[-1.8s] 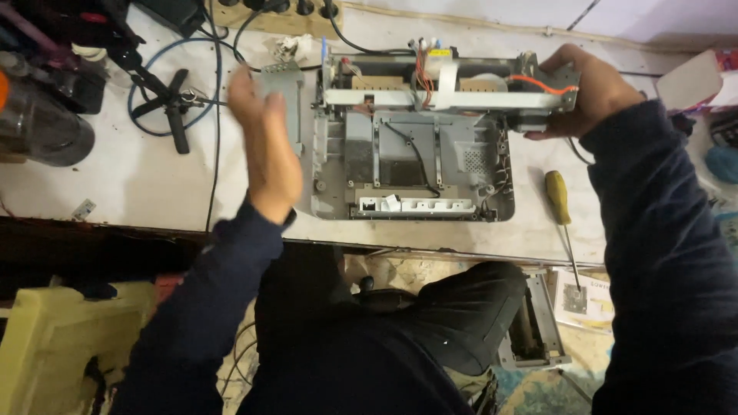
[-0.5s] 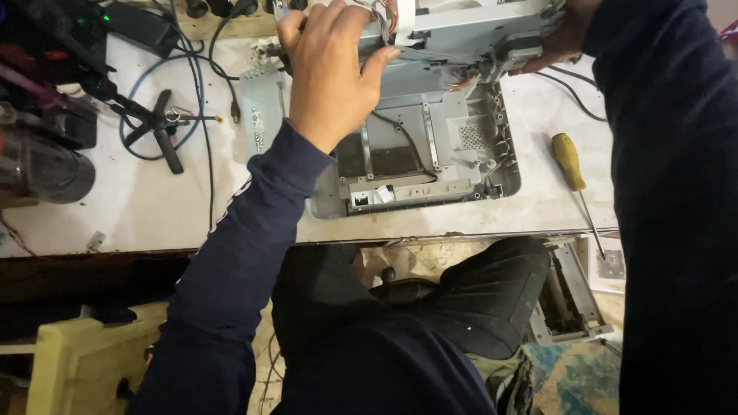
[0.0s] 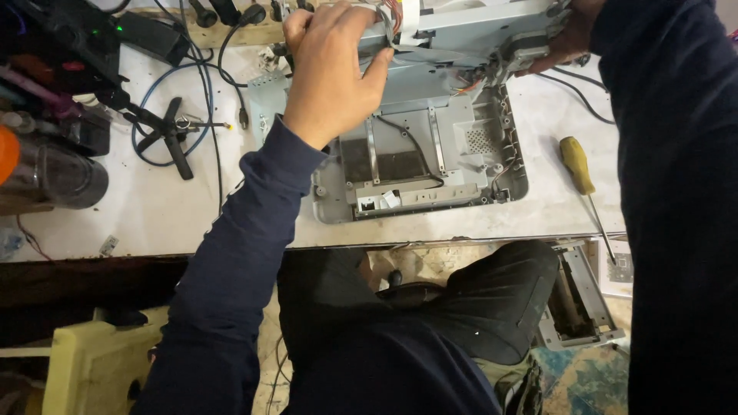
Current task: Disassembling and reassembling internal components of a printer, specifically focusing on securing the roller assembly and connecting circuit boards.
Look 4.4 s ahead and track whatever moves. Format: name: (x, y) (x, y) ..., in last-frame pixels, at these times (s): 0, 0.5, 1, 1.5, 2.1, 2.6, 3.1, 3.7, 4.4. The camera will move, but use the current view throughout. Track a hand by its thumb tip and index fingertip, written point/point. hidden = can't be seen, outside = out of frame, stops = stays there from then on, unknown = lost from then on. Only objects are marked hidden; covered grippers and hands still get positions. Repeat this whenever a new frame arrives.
printer roller and print head assembly: (438, 48) (433, 49) (426, 53) (424, 51) (427, 49) (431, 47) (430, 48) (423, 42) (424, 39)
bundle of colored connector wires: (393, 16) (390, 21) (388, 39) (386, 34) (389, 31) (392, 28) (392, 28) (388, 24) (389, 21)
left hand: (387, 50)/(375, 39) (383, 24)/(381, 33) (386, 23)/(385, 17) (383, 22)/(386, 18) (382, 26)/(385, 29) (383, 25)/(375, 36) (381, 17)/(373, 28) (381, 19)/(373, 33) (386, 15)/(379, 26)

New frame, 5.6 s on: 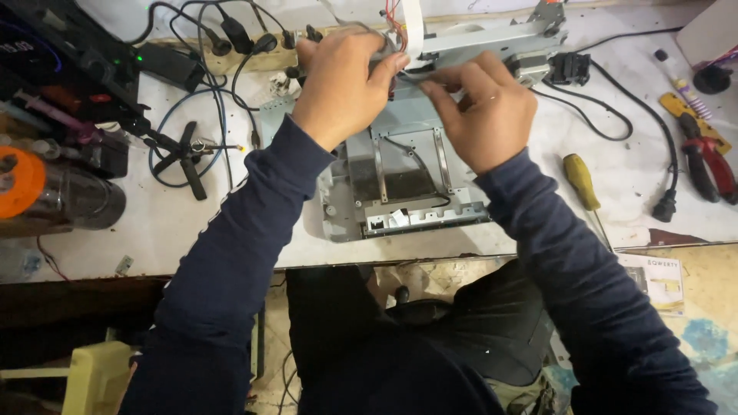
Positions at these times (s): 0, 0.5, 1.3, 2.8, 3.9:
printer roller and print head assembly: (436, 69) (431, 65) (432, 66) (430, 83) (422, 135)
bundle of colored connector wires: (395, 35) (395, 33) (394, 26) (401, 205) (401, 205)
left hand: (401, 55)/(371, 79) (410, 65)/(379, 74) (409, 62)/(379, 66) (293, 77)/(310, 76) (311, 163)/(312, 118)
right hand: (424, 79)/(438, 84) (433, 71)/(452, 77) outside (559, 68)/(534, 74) (546, 133)/(532, 114)

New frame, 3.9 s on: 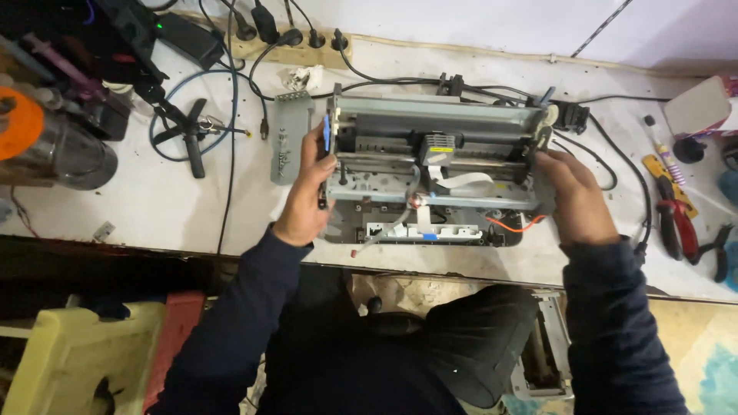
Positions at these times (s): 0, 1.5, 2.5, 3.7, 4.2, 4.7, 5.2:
printer roller and print head assembly: (436, 152) (426, 173) (434, 167) (435, 167) (436, 168) (431, 168) (423, 167)
left hand: (330, 160)/(335, 117) (324, 194)/(323, 140) (330, 179)/(320, 131) (332, 180)/(324, 130) (332, 177)/(323, 129) (333, 176)/(322, 126) (340, 172)/(333, 124)
right hand: (548, 171)/(536, 151) (515, 168)/(501, 160) (506, 165)/(497, 169) (506, 171)/(500, 168) (514, 175)/(507, 173) (514, 175)/(506, 178) (515, 164)/(511, 155)

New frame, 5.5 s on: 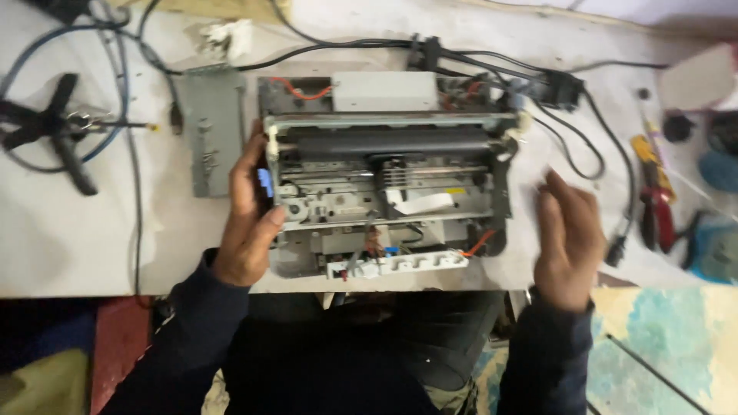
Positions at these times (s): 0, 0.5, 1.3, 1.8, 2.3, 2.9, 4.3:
bundle of colored connector wires: (371, 244) (371, 244) (376, 258) (367, 230) (355, 230) (365, 244) (352, 237)
left hand: (281, 209)/(258, 140) (268, 202)/(236, 143) (361, 232)/(368, 232) (352, 217)/(362, 231) (352, 234)/(356, 232) (345, 241)/(371, 206) (348, 233)/(350, 238)
right hand: (545, 201)/(549, 174) (516, 256)/(528, 237) (502, 236)/(514, 223) (508, 244)/(523, 226) (512, 248)/(524, 230) (505, 248)/(518, 231) (511, 243)/(523, 226)

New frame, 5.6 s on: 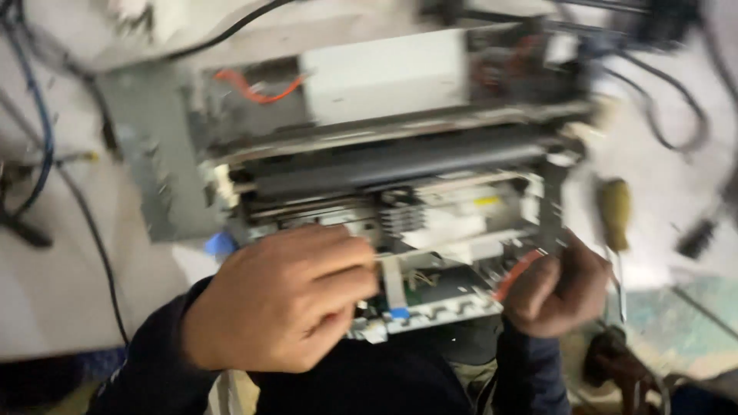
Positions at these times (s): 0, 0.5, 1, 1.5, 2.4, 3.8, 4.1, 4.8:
printer roller and print head assembly: (394, 196) (394, 196) (390, 190) (398, 199) (388, 218) (414, 259) (408, 240) (392, 290)
bundle of colored connector wires: (360, 302) (375, 304) stops
left hand: (355, 282)/(350, 303) (361, 335)/(340, 294) (246, 276)/(228, 234) (245, 283)/(220, 235) (227, 278)/(135, 217) (183, 322)/(152, 242) (294, 266)/(291, 202) outside/(141, 406)
right hand: (555, 264)/(566, 237) (624, 309)/(630, 280) (561, 224)/(560, 227) (566, 226)/(559, 229) (574, 202)/(576, 195) (678, 260)/(688, 214) (545, 175)/(539, 125) outside/(612, 395)

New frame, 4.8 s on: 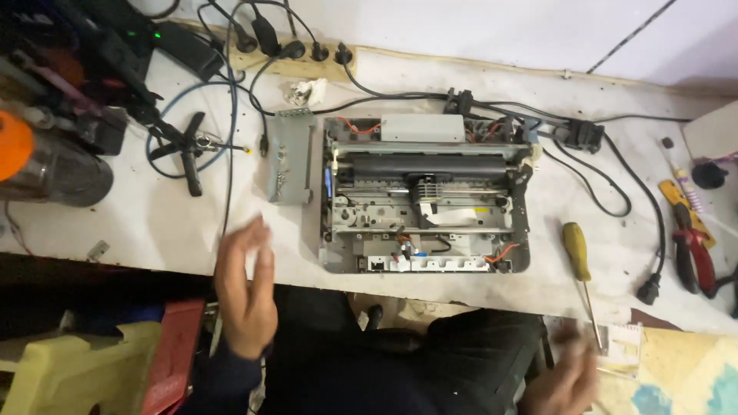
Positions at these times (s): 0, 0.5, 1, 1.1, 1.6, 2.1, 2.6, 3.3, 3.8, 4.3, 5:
printer roller and print head assembly: (424, 187) (414, 193) (444, 244) (451, 251) (460, 246) (447, 301) (467, 313) (475, 302) (445, 256) (445, 247) (446, 250)
grey printer base with circuit boards: (424, 236) (421, 231) (451, 271) (454, 273) (458, 269) (444, 310) (454, 315) (459, 314) (436, 272) (437, 262) (436, 271)
left hand: (272, 250)/(274, 233) (325, 251)/(318, 237) (367, 328)/(346, 277) (377, 339)/(353, 287) (343, 238)/(344, 204) (338, 301)/(336, 270) (372, 345)/(387, 340) (424, 403)/(432, 371) (454, 386)/(462, 345) outside (467, 186)/(466, 183)
right hand: (561, 334)/(566, 324) (405, 345)/(409, 339) (422, 350)/(429, 327) (431, 353)/(432, 326) (397, 354)/(410, 322) outside/(464, 392) (537, 406)/(511, 371) (611, 346)/(602, 314) (578, 224)/(541, 221) (578, 231)/(567, 225) (591, 236)/(600, 224)

